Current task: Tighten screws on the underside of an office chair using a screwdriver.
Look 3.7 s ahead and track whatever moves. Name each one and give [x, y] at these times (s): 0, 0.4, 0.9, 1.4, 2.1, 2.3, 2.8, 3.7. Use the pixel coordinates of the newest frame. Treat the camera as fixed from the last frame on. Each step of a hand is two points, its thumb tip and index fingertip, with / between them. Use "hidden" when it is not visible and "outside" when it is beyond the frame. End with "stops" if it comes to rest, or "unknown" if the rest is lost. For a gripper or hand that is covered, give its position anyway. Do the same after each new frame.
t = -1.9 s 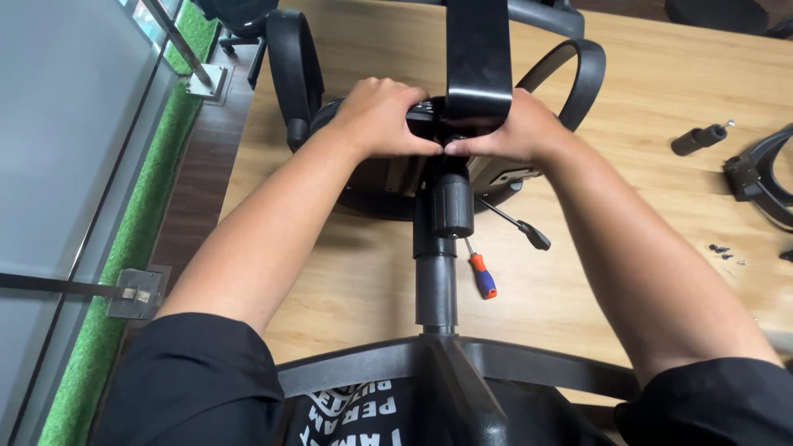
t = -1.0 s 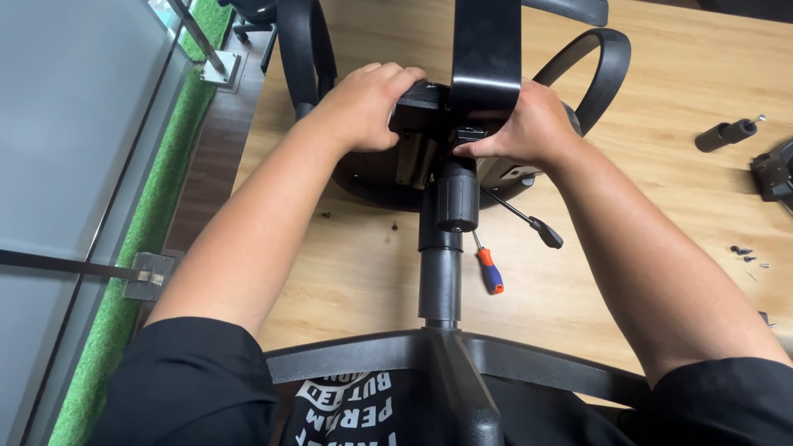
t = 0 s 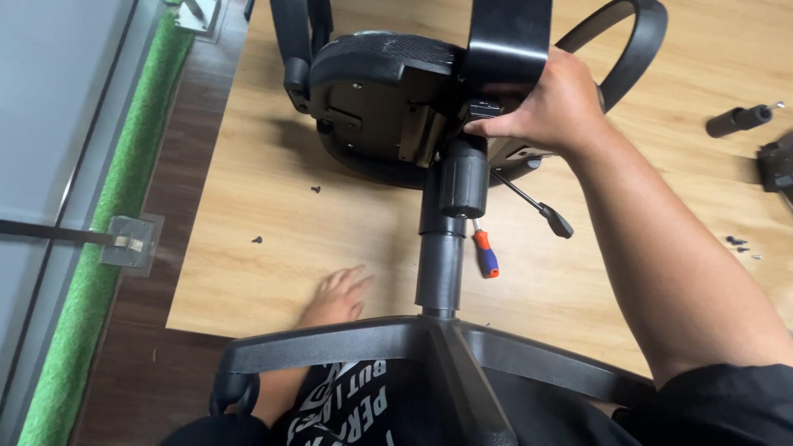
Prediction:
small black screw: hidden hidden [381, 297] [334, 276] hidden hidden hidden hidden
left hand: [362, 305]/[366, 271] [375, 317]/[381, 295] [387, 297]/[386, 288] [344, 272]/[342, 270] [482, 114]/[467, 41] [488, 99]/[478, 75] [479, 79]/[450, 73] [489, 56]/[472, 53]
right hand: [472, 128]/[483, 68] [473, 127]/[486, 67] [477, 122]/[493, 63] [483, 123]/[494, 72] [474, 131]/[486, 79] [474, 135]/[494, 84] [501, 183]/[512, 187] [421, 258]/[440, 228]

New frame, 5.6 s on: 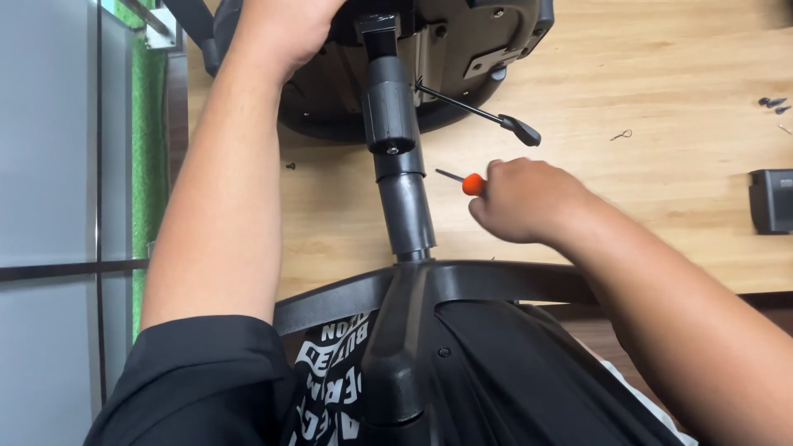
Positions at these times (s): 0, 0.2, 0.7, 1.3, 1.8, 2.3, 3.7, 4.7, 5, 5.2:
orange and blue screwdriver: [477, 186] [499, 168] [419, 131] [411, 125] [413, 122] [414, 121] [461, 119] stops
left hand: outside outside outside [382, 40]/[366, 10] [398, 30]/[375, 1] [399, 26]/[377, 4] [393, 21]/[378, 1] [393, 24]/[372, 10] stops
right hand: [484, 201]/[502, 189] [508, 191]/[517, 175] [411, 100]/[385, 112] [401, 88]/[377, 113] [401, 87]/[378, 110] [407, 86]/[381, 110] [446, 114]/[445, 128] [450, 100]/[448, 128] [441, 115]/[463, 124] [449, 115]/[447, 129]

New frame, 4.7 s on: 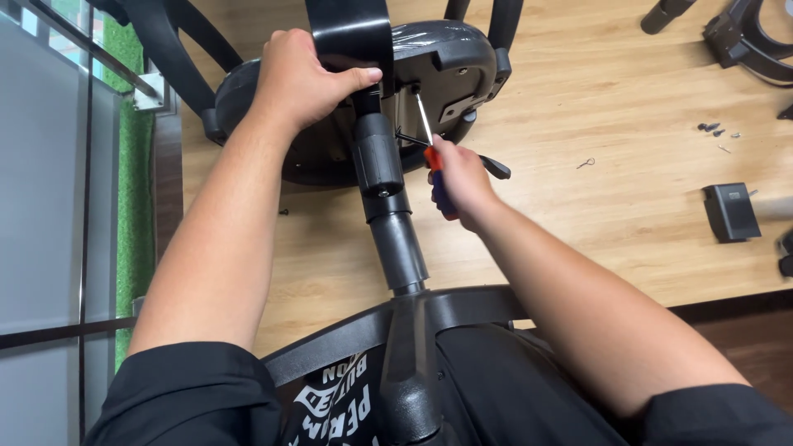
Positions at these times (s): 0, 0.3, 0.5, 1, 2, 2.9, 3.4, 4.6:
left hand: [373, 76]/[353, 64] [374, 77]/[351, 69] [373, 79]/[352, 69] [374, 78]/[348, 73] [373, 81]/[344, 83] [375, 82]/[339, 89] [374, 79]/[341, 82] [376, 75]/[349, 80]
right hand: [430, 137]/[431, 163] [423, 151]/[444, 158] [431, 152]/[430, 164] [434, 141]/[424, 160] [438, 158]/[427, 174] [444, 154]/[424, 169] [438, 156]/[429, 171] [435, 148]/[434, 175]

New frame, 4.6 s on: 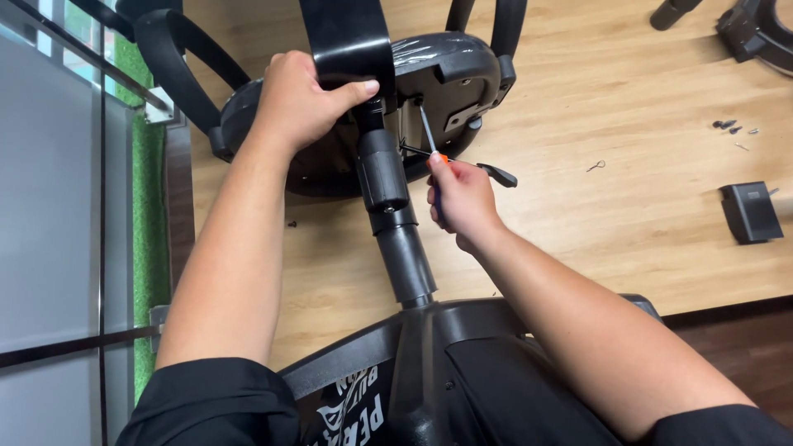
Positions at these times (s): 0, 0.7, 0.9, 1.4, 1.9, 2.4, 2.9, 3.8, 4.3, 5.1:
black office chair: [379, 151] [377, 152] [377, 156] [375, 152] [372, 155] [375, 154] [379, 155] [377, 153] [375, 155] [374, 170]
orange and blue screwdriver: [441, 167] [432, 173] [440, 173] [435, 172] [446, 169] [441, 168] [441, 167] [440, 168] [453, 181] [397, 195]
left hand: [372, 89]/[345, 95] [370, 90]/[344, 98] [369, 95]/[337, 102] [360, 86]/[337, 97] [360, 88]/[331, 96] [363, 89]/[335, 93] [366, 88]/[335, 95] [362, 87]/[352, 76] [360, 88]/[339, 93] [372, 102]/[335, 102]
right hand: [434, 157]/[434, 184] [439, 147]/[425, 176] [419, 168]/[433, 179] [437, 144]/[425, 172] [427, 166]/[436, 168] [427, 162]/[426, 170] [424, 164]/[441, 173] [422, 157]/[427, 171] [419, 173]/[432, 185] [381, 144]/[365, 166]

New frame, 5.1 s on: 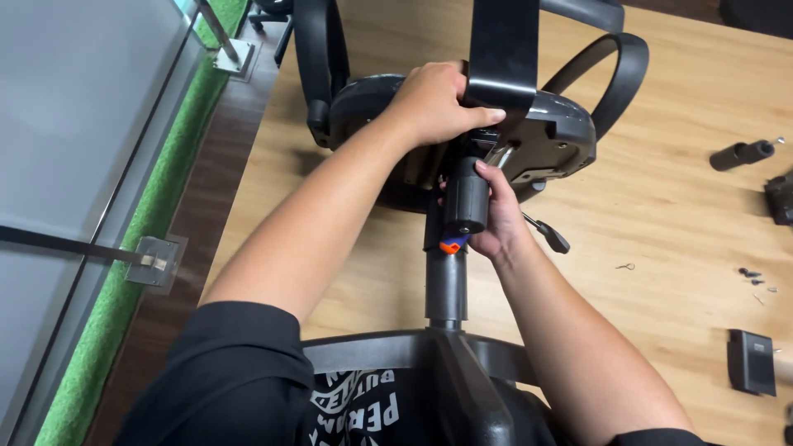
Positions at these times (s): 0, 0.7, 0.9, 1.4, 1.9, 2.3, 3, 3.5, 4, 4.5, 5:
black office chair: [463, 180] [466, 180] [469, 179] [472, 177] [470, 179] [467, 176] [472, 176] [470, 171] [475, 167] [471, 172] [470, 174]
small black screw: [336, 205] [336, 205] [336, 205] [336, 205] [336, 205] [336, 205] [336, 205] [336, 205] [357, 190] [384, 170] [420, 144]
left hand: [495, 120]/[456, 106] [498, 138]/[479, 103] [501, 137]/[480, 107] [508, 132]/[483, 101] [500, 136]/[487, 86] [459, 134]/[439, 68] [430, 113]/[424, 67] [343, 152]/[323, 167] [346, 213]/[334, 196] [383, 189]/[381, 181] [419, 149]/[414, 143]

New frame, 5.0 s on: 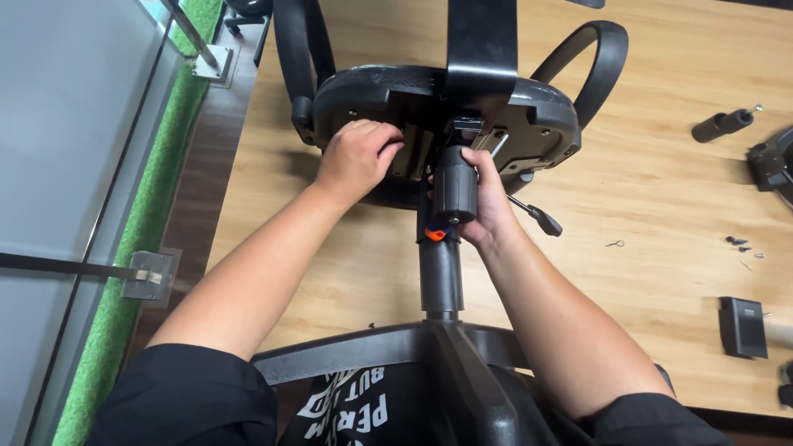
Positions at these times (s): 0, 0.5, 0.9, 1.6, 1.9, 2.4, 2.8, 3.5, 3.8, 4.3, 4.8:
small black screw: [401, 140] [408, 131] [406, 133] [404, 130] [403, 135] [402, 134] [406, 124] stops
left hand: [401, 145]/[396, 139] [407, 137]/[401, 133] [407, 132]/[400, 128] [403, 130]/[397, 138] [408, 133]/[396, 136] [403, 138]/[397, 128] [397, 132]/[398, 121] [309, 62]/[311, 44] [347, 71]/[350, 45] [381, 72]/[381, 71] [421, 89]/[410, 78]

